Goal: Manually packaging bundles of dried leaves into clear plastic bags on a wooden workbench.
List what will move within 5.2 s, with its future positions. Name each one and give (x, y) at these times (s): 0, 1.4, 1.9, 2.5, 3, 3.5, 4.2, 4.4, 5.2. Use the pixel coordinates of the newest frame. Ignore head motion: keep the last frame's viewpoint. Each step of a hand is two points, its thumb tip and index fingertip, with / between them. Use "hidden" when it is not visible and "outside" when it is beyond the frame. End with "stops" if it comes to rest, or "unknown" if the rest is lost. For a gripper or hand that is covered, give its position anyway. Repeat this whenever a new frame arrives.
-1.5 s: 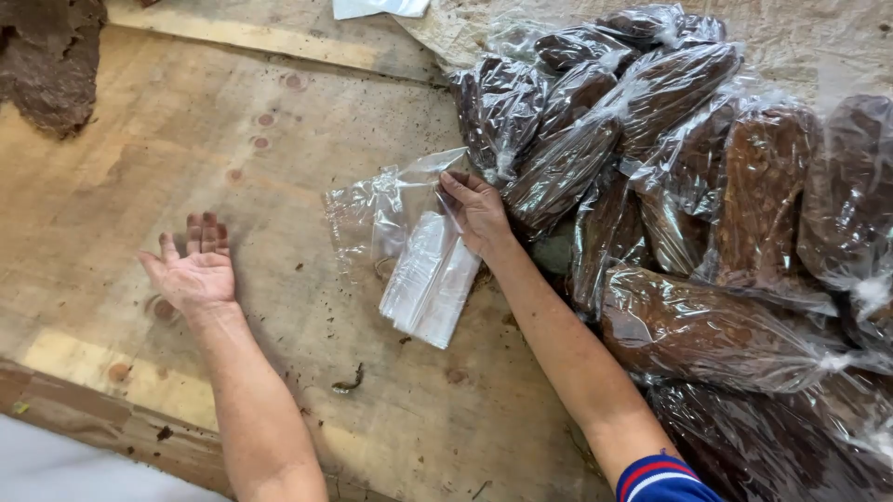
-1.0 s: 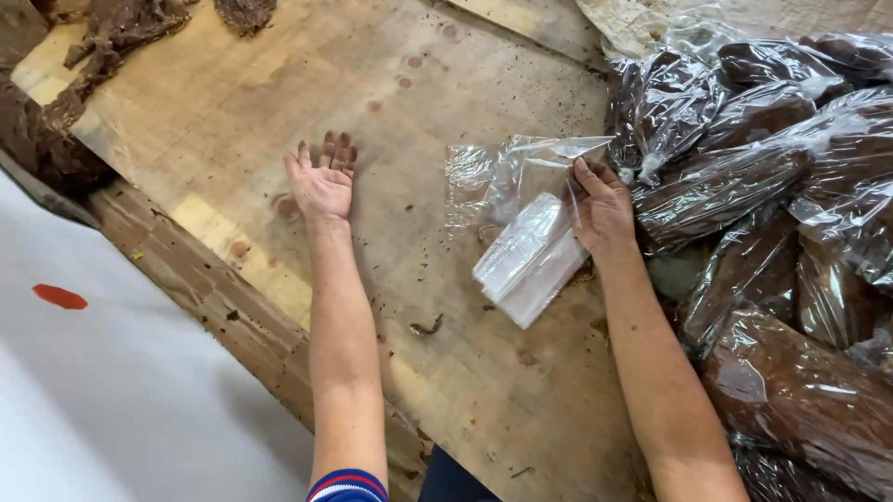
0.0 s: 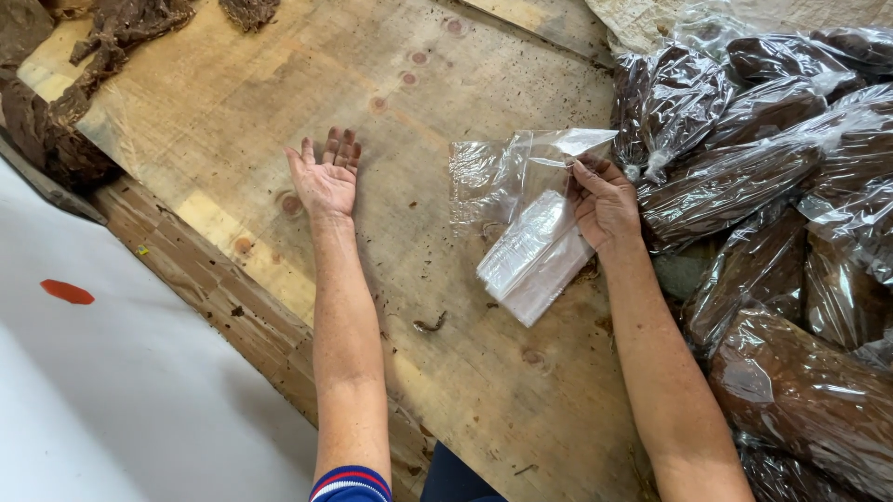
clear plastic bag: (525, 174) (521, 177) (526, 174) (522, 174) (536, 174) (539, 178) (574, 171) (490, 150) (550, 169)
folded bundle of dried brown leaves: hidden (228, 53) (257, 81) (293, 115) (343, 162) (366, 168) (527, 174) (535, 184) (507, 161)
left hand: (281, 146)/(305, 139) (266, 97)/(237, 85) unknown
right hand: (576, 163)/(583, 158) (586, 181)/(595, 171) (594, 183)/(595, 175) (587, 175)/(591, 170) (598, 157)/(602, 161) (581, 165)/(588, 166) (552, 161)/(559, 160) (548, 180)/(548, 170) (565, 174)/(566, 172)

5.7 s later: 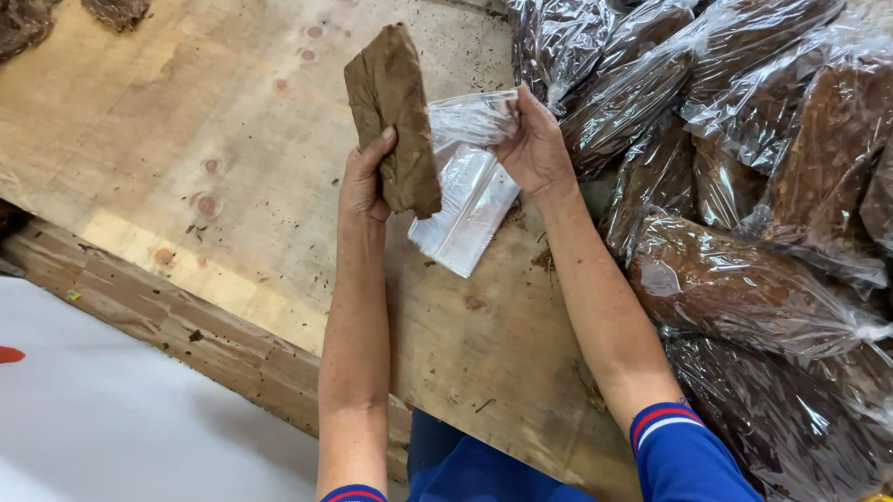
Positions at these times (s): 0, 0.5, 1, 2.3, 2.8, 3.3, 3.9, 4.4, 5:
clear plastic bag: (467, 120) (507, 134) (499, 100) (438, 68) (463, 64) (420, 89) (453, 90) (479, 79) (447, 68)
folded bundle of dried brown leaves: (393, 123) (471, 104) (472, 120) (415, 145) (410, 149) (395, 136) (431, 128) (482, 99) (451, 88)
left hand: (392, 132)/(402, 121) (457, 150)/(437, 116) (483, 159)/(438, 93) (422, 127)/(397, 103) (409, 132)/(392, 106) (374, 116)/(362, 116) (375, 126)/(370, 119) (446, 149)/(443, 144) (446, 145)/(452, 138)
right hand: (514, 97)/(508, 101) (520, 78)/(524, 67) (495, 77)/(494, 70) (433, 136)/(444, 97) (459, 107)/(462, 106) (431, 167)/(444, 140) (445, 142)/(454, 141) (497, 99)/(530, 104) (476, 96)/(490, 106)

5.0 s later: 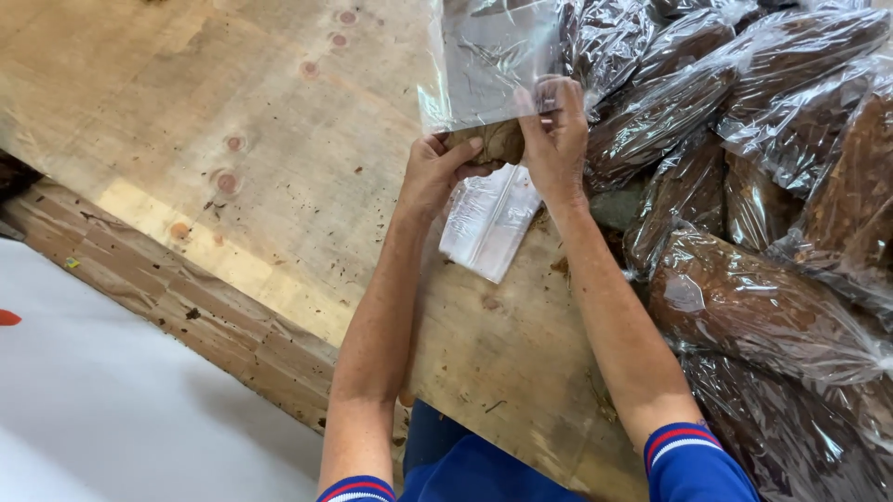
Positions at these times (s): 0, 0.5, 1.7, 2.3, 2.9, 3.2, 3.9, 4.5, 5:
clear plastic bag: (491, 63) (474, 65) (477, 73) (429, 76) (432, 95) (419, 101) (543, 93) (516, 89) (550, 106)
folded bundle of dried brown leaves: (491, 84) (459, 77) (479, 68) (432, 64) (433, 74) (419, 83) (551, 83) (514, 93) (550, 106)
left hand: (482, 141)/(486, 134) (447, 123)/(433, 102) (452, 133)/(439, 110) (420, 108)/(390, 89) (429, 116)/(421, 121) (400, 131)/(407, 119) (472, 139)/(460, 125) (489, 145)/(435, 75) (498, 169)/(478, 161)
right hand: (518, 94)/(531, 104) (473, 156)/(489, 152) (439, 156)/(435, 153) (416, 189)/(418, 181) (451, 160)/(461, 160) (438, 210)/(435, 207) (529, 109)/(528, 88) (488, 127)/(506, 100) (592, 99)/(594, 62)

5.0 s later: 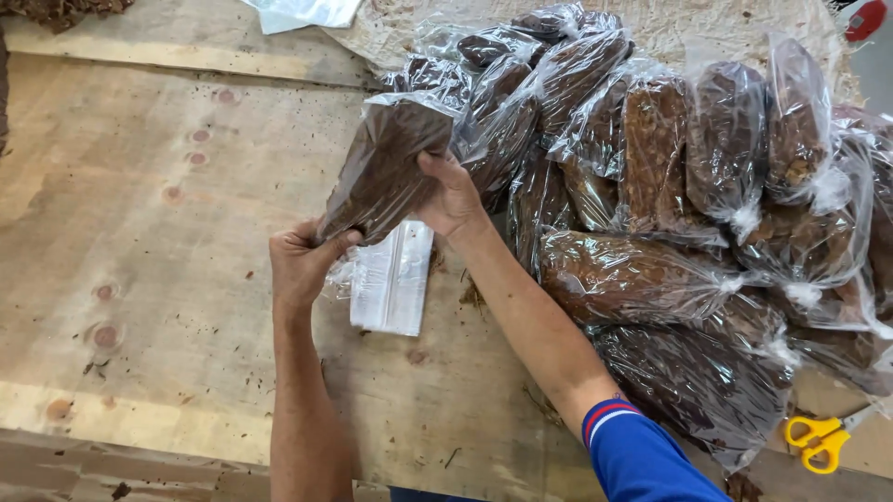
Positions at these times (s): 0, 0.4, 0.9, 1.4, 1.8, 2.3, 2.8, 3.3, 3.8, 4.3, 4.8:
clear plastic bag: (386, 170) (364, 201) (306, 181) (261, 223) (326, 220) (321, 233) (348, 240) (329, 224) (316, 196) (303, 191) (332, 162)
folded bundle of dried brown leaves: (386, 170) (367, 201) (351, 180) (272, 224) (290, 229) (301, 222) (333, 230) (319, 219) (311, 191) (298, 189) (328, 160)
left hand: (365, 235)/(344, 234) (310, 219)/(293, 227) (165, 245)/(168, 213) (286, 223)/(270, 211) (348, 228)/(340, 215) (327, 212)/(333, 199) (333, 226)/(346, 211) (376, 241)/(389, 231) (398, 237)/(398, 224) (411, 244)/(414, 236) (444, 252)/(441, 242)
right hand: (416, 155)/(407, 126) (428, 158)/(393, 140) (379, 181)/(385, 166) (336, 272)/(321, 173) (349, 205)/(353, 198) (340, 251)/(330, 155) (368, 264)/(336, 158) (350, 245)/(312, 211) (348, 229)/(315, 199) (327, 246)/(288, 230) (341, 211)/(323, 196)

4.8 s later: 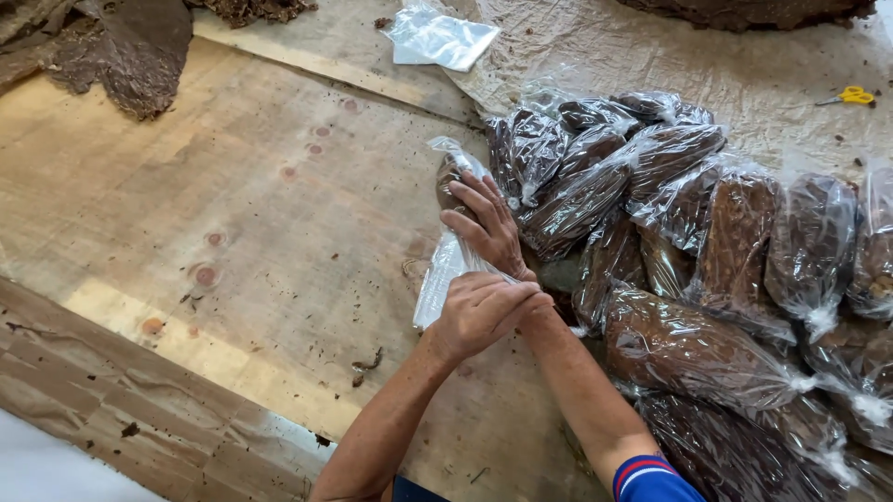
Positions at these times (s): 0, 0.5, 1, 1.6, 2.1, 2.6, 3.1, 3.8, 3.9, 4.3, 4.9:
clear plastic bag: (460, 188) (486, 212) (460, 245) (463, 244) (455, 243) (446, 259) (489, 298) (485, 286) (490, 278) (465, 231) (488, 273)
folded bundle of dried brown leaves: (458, 185) (475, 212) (450, 250) (454, 249) (486, 288) (522, 335) (514, 324) (497, 300) (499, 294) (462, 230) (489, 278)
left hand: (541, 291)/(542, 282) (492, 260)/(454, 194) (454, 255)/(432, 224) (458, 251)/(433, 238) (496, 283)/(448, 229) (454, 242)/(452, 239) (402, 248)/(398, 227) (425, 235)/(431, 265) (435, 245)/(449, 261) (519, 301)/(534, 304) (465, 242)/(478, 232)
right hand: (447, 232)/(438, 215) (521, 183)/(485, 179) (475, 189)/(451, 199) (499, 181)/(473, 190) (452, 266)/(450, 263) (436, 285)/(442, 285) (443, 253)/(447, 266) (468, 263)/(471, 252) (478, 249)/(479, 239) (502, 293)/(502, 279) (472, 253)/(474, 245)

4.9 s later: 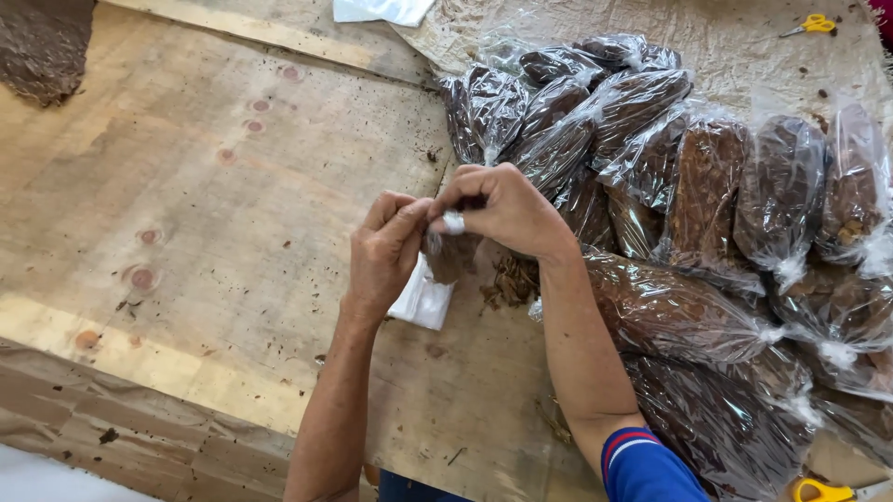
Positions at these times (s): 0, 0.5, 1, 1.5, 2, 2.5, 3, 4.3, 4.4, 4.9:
clear plastic bag: (451, 248) (428, 266) (426, 264) (443, 254) (449, 264) (440, 269) (435, 271) (406, 273) (421, 277) (434, 168)
folded bundle of dried brown leaves: (452, 254) (429, 269) (429, 269) (444, 258) (451, 266) (441, 272) (436, 274) (411, 288) (422, 286) (437, 169)
left hand: (425, 216)/(437, 205) (383, 202)/(400, 189) (393, 198)/(401, 184) (391, 196)/(406, 188) (422, 223)/(425, 211) (412, 236)/(413, 203) (392, 232)/(394, 222) (374, 202)/(371, 200) (401, 204)/(393, 203) (353, 187)/(354, 185)
right hand: (430, 230)/(432, 220) (420, 214)/(418, 197) (419, 233)/(404, 202) (422, 222)/(428, 215) (429, 211)/(434, 219) (425, 224)/(414, 214) (414, 224)/(419, 223) (381, 271)/(376, 205) (392, 264)/(391, 234) (435, 180)/(439, 170)

